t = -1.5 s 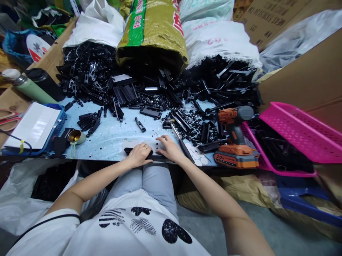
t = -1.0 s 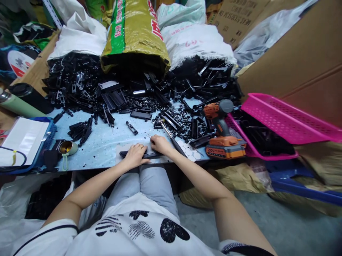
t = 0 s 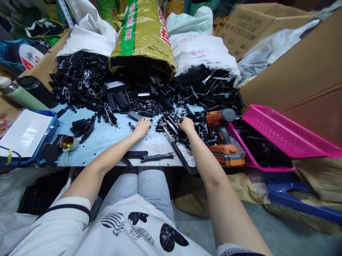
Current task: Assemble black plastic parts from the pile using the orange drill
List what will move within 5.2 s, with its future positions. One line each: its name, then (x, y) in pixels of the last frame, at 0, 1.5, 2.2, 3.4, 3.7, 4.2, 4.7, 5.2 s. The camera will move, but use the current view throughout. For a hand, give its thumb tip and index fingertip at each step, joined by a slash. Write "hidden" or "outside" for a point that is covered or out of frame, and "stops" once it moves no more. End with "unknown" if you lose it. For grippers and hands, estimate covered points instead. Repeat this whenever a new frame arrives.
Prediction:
black plastic housing with hinged link: (137, 154) (135, 153) (135, 152) (141, 158) (144, 207) (128, 139) (129, 128) (129, 128)
black plastic lever arm: (158, 156) (150, 157) (148, 157) (151, 161) (153, 203) hidden hidden hidden
black plastic channel housing: (136, 116) (136, 116) (136, 116) (136, 116) (136, 116) (134, 117) (127, 141) (132, 144)
short black plastic link: hidden hidden hidden hidden hidden hidden (80, 134) (121, 146)
left hand: (147, 126)/(150, 125) (123, 150)/(123, 148) (123, 152)/(120, 149) (138, 164)/(131, 160) (113, 211)/(131, 201) (139, 144)/(133, 135) (88, 129)/(89, 128) (123, 145)/(125, 140)
right hand: (177, 124)/(181, 121) (148, 151)/(146, 149) (149, 162)/(145, 153) (149, 168)/(158, 161) (148, 204)/(139, 194) (135, 119)/(137, 112) (129, 148)/(127, 140) (131, 148)/(129, 138)

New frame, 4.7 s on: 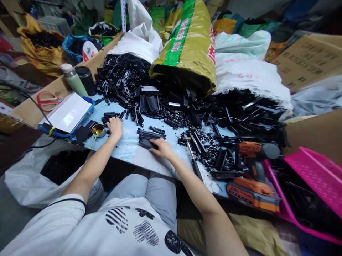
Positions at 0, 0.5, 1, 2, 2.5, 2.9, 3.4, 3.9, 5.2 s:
black plastic channel housing: (148, 144) (152, 148) (163, 157) (163, 160) (155, 157) (151, 155) (147, 156) (146, 156) (156, 157)
short black plastic link: (110, 124) (144, 147) (154, 149) hidden hidden hidden hidden hidden hidden
black plastic lever arm: hidden hidden hidden (212, 120) (191, 137) (168, 168) (163, 164) (164, 163) (174, 166)
left hand: (117, 122)/(118, 121) (147, 147)/(149, 143) (155, 152)/(158, 145) (157, 156)/(164, 156) (152, 157)/(156, 153) (157, 158)/(160, 155) (160, 168)/(160, 153) (161, 168)/(160, 156) (181, 135)/(181, 135)
right hand: (150, 151)/(149, 143) (153, 152)/(152, 142) (165, 147)/(160, 139) (212, 124)/(215, 119) (200, 135)/(198, 133) (175, 169)/(177, 165) (170, 168)/(171, 164) (169, 167)/(172, 164) (214, 137)/(217, 138)

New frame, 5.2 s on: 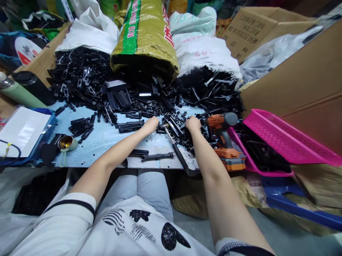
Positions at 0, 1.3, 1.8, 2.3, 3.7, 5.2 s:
black plastic channel housing: (139, 152) (135, 152) (138, 151) (143, 155) (127, 134) (127, 134)
black plastic lever arm: (158, 156) (149, 158) (148, 157) (152, 158) hidden hidden
black plastic channel housing: hidden hidden hidden hidden (162, 128) (139, 144)
short black plastic link: hidden hidden hidden hidden (81, 134) (130, 145)
left hand: (157, 124)/(157, 124) (122, 155)/(125, 150) (129, 161)/(134, 153) (140, 153)/(132, 153) (89, 130)/(91, 130) (132, 149)/(135, 140)
right hand: (186, 118)/(189, 119) (147, 153)/(147, 153) (149, 162)/(145, 152) (153, 162)/(161, 158) (162, 129)/(164, 122) (139, 149)/(136, 137)

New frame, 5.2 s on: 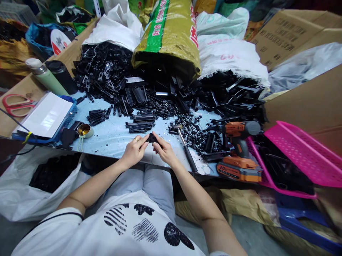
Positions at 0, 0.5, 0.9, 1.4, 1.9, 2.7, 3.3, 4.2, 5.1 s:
black plastic channel housing: (155, 140) (153, 141) (151, 146) (153, 147) (154, 148) (146, 148) (141, 148) (139, 149) (149, 149)
short black plastic link: (146, 139) (150, 143) (144, 153) (145, 151) (147, 154) hidden hidden hidden (142, 154)
black plastic lever arm: hidden hidden hidden (201, 107) (200, 108) (160, 153) (165, 156) (155, 155) (168, 160)
left hand: (148, 143)/(151, 135) (149, 138)/(153, 130) (143, 146)/(142, 135) (143, 138)/(144, 147) (143, 143)/(153, 140) (146, 150)/(148, 147) (150, 152)/(151, 147) (153, 158)/(150, 148) (166, 107)/(167, 106)
right hand: (154, 144)/(152, 132) (152, 143)/(154, 130) (186, 108)/(191, 103) (205, 112)/(205, 106) (201, 115)/(202, 111) (162, 156)/(159, 145) (169, 157)/(170, 155) (159, 157)/(161, 154) (183, 135)/(182, 133)

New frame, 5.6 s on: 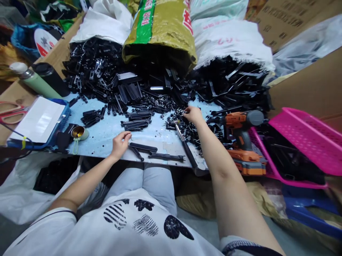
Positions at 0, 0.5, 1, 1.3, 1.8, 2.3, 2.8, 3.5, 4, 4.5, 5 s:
black plastic channel housing: (143, 148) (143, 149) (143, 149) (142, 148) (143, 148) (149, 152) (149, 158) (148, 198) (139, 135) (133, 131) (133, 131)
black plastic lever arm: (166, 157) (166, 157) (166, 157) (158, 154) (156, 154) (159, 154) (161, 159) hidden hidden hidden hidden
black plastic channel housing: hidden hidden hidden hidden hidden hidden hidden hidden (210, 133) (196, 126) (163, 130)
left hand: (131, 134)/(132, 132) (132, 147)/(135, 143) (131, 148)/(134, 143) (131, 147)/(134, 143) (132, 148)/(134, 142) (146, 155)/(149, 146) (147, 164)/(144, 155) (129, 196)/(150, 181) (139, 139)/(142, 134) unknown
right hand: (184, 114)/(185, 112) (179, 119)/(178, 118) (158, 128)/(156, 126) (158, 149)/(154, 148) (157, 151)/(153, 149) (157, 159)/(154, 149) (158, 155)/(168, 155) (154, 172)/(138, 160) (209, 133)/(212, 136) (196, 124)/(198, 128) (163, 128)/(162, 125)

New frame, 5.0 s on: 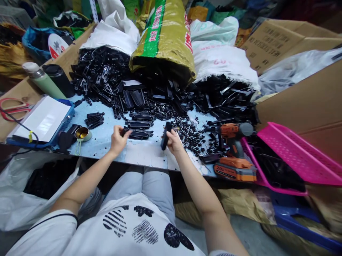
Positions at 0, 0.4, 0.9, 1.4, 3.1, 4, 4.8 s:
small hammer with black handle: (185, 151) (185, 151) (185, 151) (185, 151) (185, 151) (185, 151) (182, 126)
black plastic channel housing: (166, 136) (150, 152) (154, 143) (152, 144) (145, 153) stops
short black plastic link: (124, 132) (138, 142) (147, 142) (148, 146) (137, 157) hidden hidden
left hand: (128, 130)/(123, 129) (137, 143)/(139, 140) (147, 145)/(149, 138) (146, 143)/(150, 135) (139, 156)/(142, 149) (147, 154)/(150, 150) (147, 154)/(150, 149)
right hand: (167, 134)/(166, 131) (154, 155)/(153, 147) (153, 149)/(151, 136) (148, 148)/(150, 136) (201, 136)/(209, 137) (200, 152)/(203, 149) (187, 134)/(188, 129)

